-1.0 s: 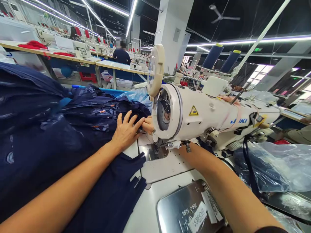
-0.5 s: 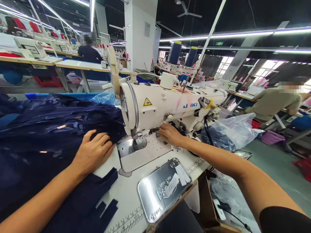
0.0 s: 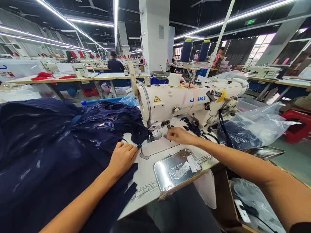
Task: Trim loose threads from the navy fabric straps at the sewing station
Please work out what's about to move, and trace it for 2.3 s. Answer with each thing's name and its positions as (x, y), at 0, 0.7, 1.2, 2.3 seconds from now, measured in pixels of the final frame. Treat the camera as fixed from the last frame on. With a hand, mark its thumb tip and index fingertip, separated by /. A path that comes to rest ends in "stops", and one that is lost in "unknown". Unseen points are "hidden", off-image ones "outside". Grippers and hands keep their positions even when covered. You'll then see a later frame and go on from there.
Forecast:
navy garment with straps: (73, 162) (57, 166) (61, 163) hidden
left hand: (138, 149)/(135, 154) (120, 143)/(120, 143) (120, 143)/(119, 141) unknown
right hand: (167, 137)/(170, 139) (146, 146)/(151, 147) (144, 144)/(150, 146) (152, 146)/(157, 147)

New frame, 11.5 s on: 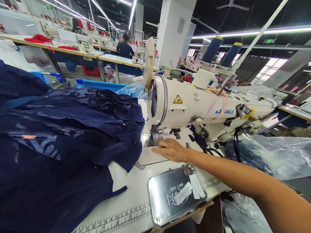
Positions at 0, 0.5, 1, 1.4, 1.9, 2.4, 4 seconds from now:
right hand: (160, 150)/(152, 150) (164, 150)/(154, 152) outside outside outside outside (215, 157)/(214, 156)

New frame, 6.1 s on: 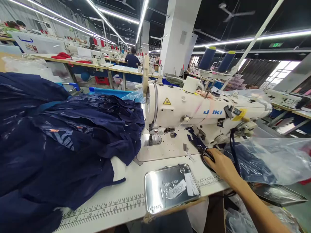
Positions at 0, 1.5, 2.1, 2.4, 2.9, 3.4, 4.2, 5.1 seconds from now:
navy garment with straps: (68, 159) (68, 159) outside outside outside outside outside outside
right hand: (206, 156)/(206, 154) (189, 196)/(184, 180) (71, 215)/(79, 212) (85, 209)/(94, 203) (90, 208)/(96, 207) (110, 213)/(119, 206) (78, 225)/(104, 208) (114, 209)/(133, 198)

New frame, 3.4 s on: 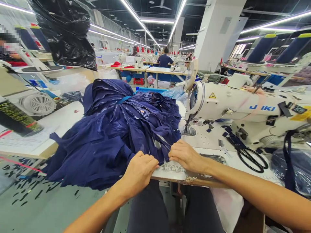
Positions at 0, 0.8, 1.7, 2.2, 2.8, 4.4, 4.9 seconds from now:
navy garment with straps: (119, 142) (118, 140) (118, 141) (116, 142) (113, 141) (115, 139) (110, 135)
left hand: (158, 163)/(156, 170) (146, 162)/(148, 162) (132, 170)/(131, 175) (151, 163)/(151, 165) (121, 174)/(117, 184) (150, 156)/(150, 157) (156, 155)/(155, 155)
right hand: (168, 158)/(169, 160) (151, 160)/(160, 159) (170, 157)/(178, 159) (149, 165)/(159, 162) (175, 157)/(182, 161) unknown

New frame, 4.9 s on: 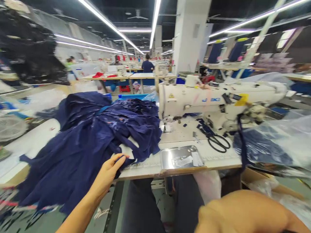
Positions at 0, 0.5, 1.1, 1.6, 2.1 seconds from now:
black scissors: (214, 140) (212, 139) (206, 146) (158, 163) (155, 165)
navy garment with straps: (90, 149) (91, 153) (91, 157) (84, 158) (82, 159)

